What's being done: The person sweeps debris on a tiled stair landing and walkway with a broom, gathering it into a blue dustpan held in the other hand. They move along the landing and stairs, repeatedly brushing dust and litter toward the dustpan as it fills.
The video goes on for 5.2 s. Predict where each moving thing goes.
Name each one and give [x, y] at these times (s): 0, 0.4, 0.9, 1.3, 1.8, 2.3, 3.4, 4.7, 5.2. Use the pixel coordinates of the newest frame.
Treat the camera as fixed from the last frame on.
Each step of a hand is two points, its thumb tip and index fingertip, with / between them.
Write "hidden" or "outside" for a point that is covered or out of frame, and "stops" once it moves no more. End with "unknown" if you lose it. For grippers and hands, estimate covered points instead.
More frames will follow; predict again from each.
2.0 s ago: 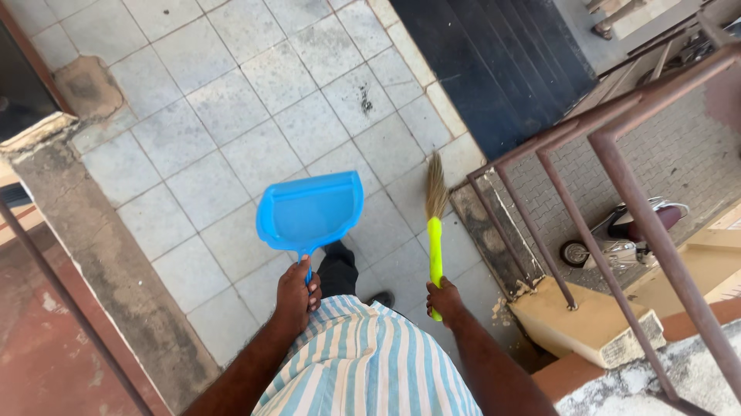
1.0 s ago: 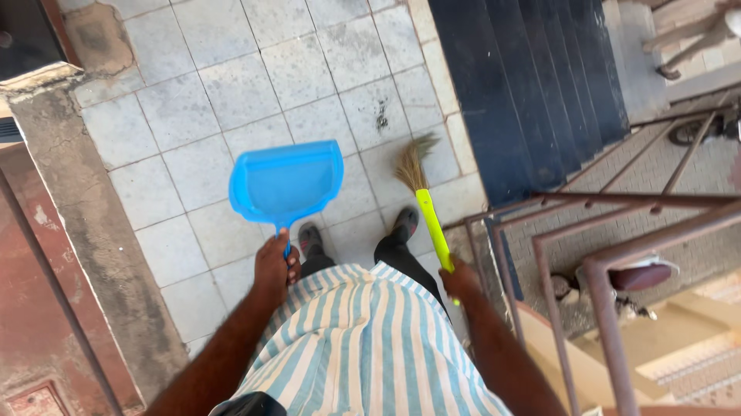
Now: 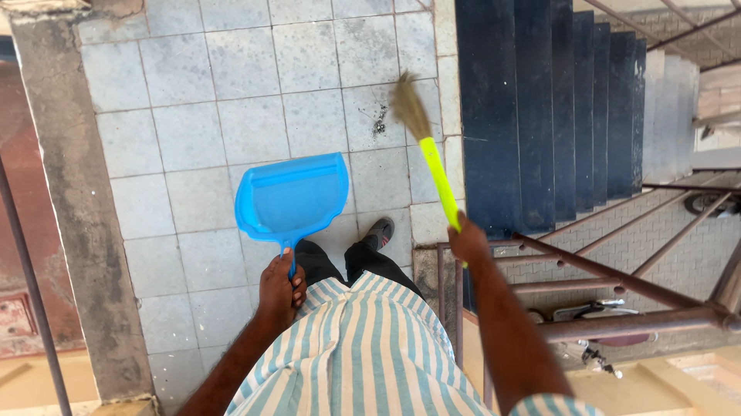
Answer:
blue plastic dustpan: [292, 201] [294, 206] [287, 204] [245, 209] [269, 151] [321, 149] [345, 141] [331, 139] [328, 137]
grass broom with neon green handle: [432, 156] [421, 192] [445, 187] [355, 181] [410, 177] [422, 213] [475, 207] [433, 212] [458, 206]
left hand: [288, 248]/[294, 264] [293, 253]/[299, 269] [287, 252]/[294, 267] [239, 258]/[245, 277] [249, 193]/[245, 210] [306, 193]/[298, 199] [335, 164]/[328, 164] [303, 154]/[300, 146] [301, 159]/[299, 154]
right hand: [448, 225]/[461, 207] [430, 247]/[444, 231] [430, 258]/[447, 249] [329, 217]/[332, 221] [383, 244]/[379, 252] [408, 257]/[405, 279] [453, 269]/[480, 257] [445, 273]/[466, 258] [448, 271]/[469, 257]

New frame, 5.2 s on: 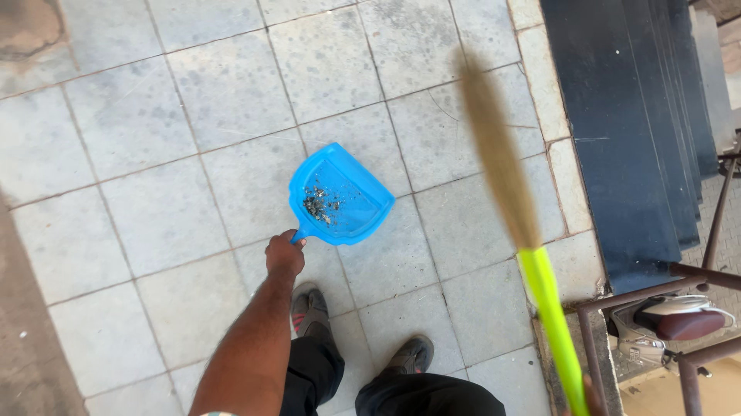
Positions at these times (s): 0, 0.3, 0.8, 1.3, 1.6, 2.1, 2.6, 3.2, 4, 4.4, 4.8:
blue plastic dustpan: [338, 198] [276, 217] [129, 361] outside outside outside outside outside outside outside outside
grass broom with neon green handle: [534, 261] [464, 245] [304, 299] [445, 364] outside [314, 348] outside [256, 219] [196, 104] [78, 121] outside
left hand: [306, 235]/[301, 228] [253, 269]/[245, 262] outside outside outside outside outside outside outside outside outside
right hand: [550, 364]/[571, 335] [505, 357]/[516, 320] [381, 403]/[389, 347] outside/[465, 402] outside [300, 410]/[312, 391] outside [248, 285]/[266, 279] [236, 213]/[266, 169] [119, 180]/[138, 161] [7, 170]/[7, 153]

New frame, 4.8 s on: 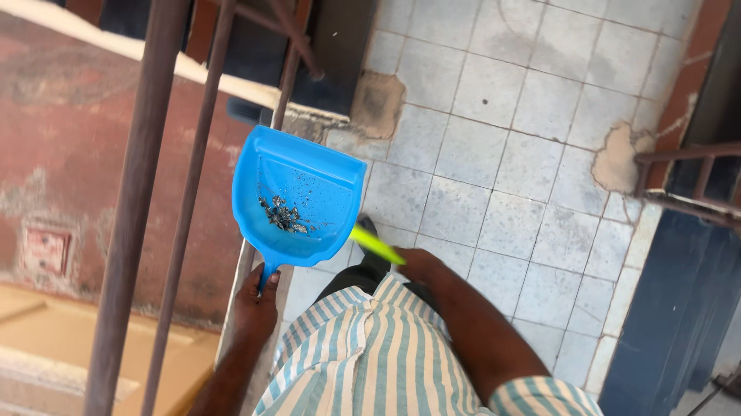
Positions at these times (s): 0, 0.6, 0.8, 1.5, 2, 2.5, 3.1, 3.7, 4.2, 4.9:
blue plastic dustpan: [295, 200] [385, 124] [429, 92] [522, 22] outside outside outside outside outside outside
grass broom with neon green handle: [361, 237] [534, 193] [506, 160] [614, 138] [640, 52] outside outside outside outside outside
left hand: [275, 276]/[270, 266] [343, 181]/[334, 172] [387, 147]/[377, 138] [480, 75]/[468, 70] outside outside outside outside outside outside
right hand: [394, 270]/[383, 247] [504, 225]/[520, 220] [500, 211]/[510, 198] [587, 174]/[599, 169] [614, 66]/[609, 70] outside outside outside outside outside

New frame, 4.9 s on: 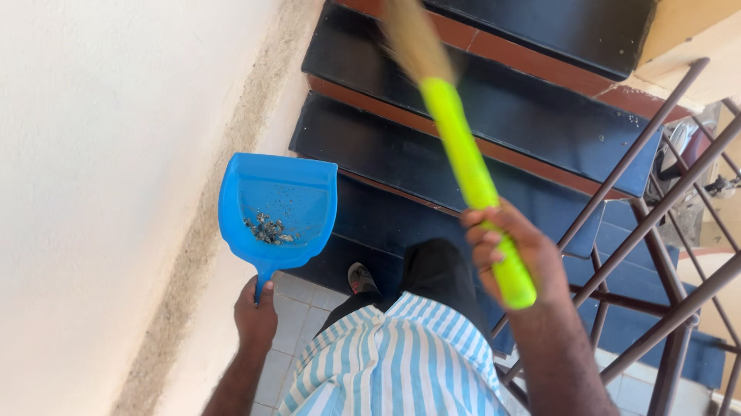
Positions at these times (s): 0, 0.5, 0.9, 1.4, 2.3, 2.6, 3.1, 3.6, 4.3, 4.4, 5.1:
blue plastic dustpan: [278, 214] [331, 143] [339, 63] outside outside outside outside outside outside outside outside
grass broom with neon green handle: [447, 116] [607, 96] outside outside outside outside outside outside outside outside outside
left hand: [271, 276]/[267, 271] [317, 190]/[310, 185] [332, 134]/[325, 132] [339, 71]/[331, 79] outside outside outside outside outside outside outside
right hand: [496, 210]/[479, 194] [657, 198]/[615, 191] outside/[737, 27] [592, 38]/[601, 27] outside outside outside outside outside outside outside

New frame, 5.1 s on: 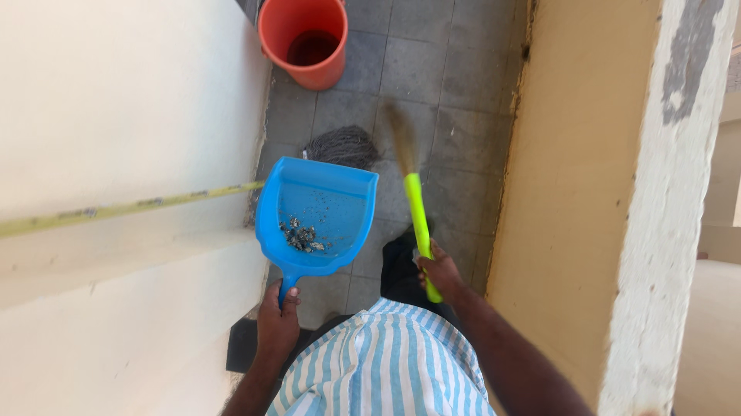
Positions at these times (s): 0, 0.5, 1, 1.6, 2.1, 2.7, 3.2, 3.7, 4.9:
blue plastic dustpan: [315, 220] [344, 154] [391, 44] outside outside outside outside outside outside
grass broom with neon green handle: [415, 192] [463, 150] [525, 118] [487, 39] [519, 14] outside outside outside outside
left hand: [294, 288]/[291, 281] [328, 220]/[322, 217] [360, 97]/[351, 94] [331, 40]/[323, 43] [324, 22]/[318, 30] outside outside outside outside
right hand: [417, 257]/[428, 234] [471, 219]/[479, 193] [519, 188]/[534, 174] [474, 66]/[469, 71] [497, 38]/[499, 44] outside outside outside outside

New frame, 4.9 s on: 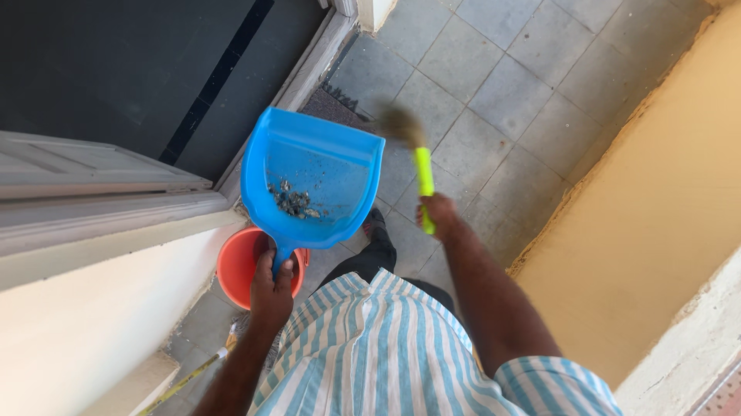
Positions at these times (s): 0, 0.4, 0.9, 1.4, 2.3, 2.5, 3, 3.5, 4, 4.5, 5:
blue plastic dustpan: [310, 181] [348, 159] [391, 127] [464, 97] [485, 50] [497, 12] outside outside outside outside outside
grass broom with neon green handle: [423, 162] [446, 214] [544, 198] [589, 161] [585, 169] [569, 94] [560, 41] outside outside outside outside
left hand: [287, 260]/[283, 248] [315, 226]/[311, 220] [359, 194]/[352, 188] [434, 170]/[423, 166] [466, 128]/[453, 127] [475, 84]/[461, 84] outside/[441, 3] [432, 13]/[421, 22] [442, 38]/[424, 46] [499, 32]/[478, 47] [493, 22]/[474, 34]
right hand: [416, 195]/[418, 196] [471, 264]/[474, 248] [507, 260]/[524, 254] [567, 214]/[566, 214] [554, 184]/[556, 190] [564, 126]/[564, 128] [601, 107]/[597, 100] [625, 49]/[616, 38] outside outside outside

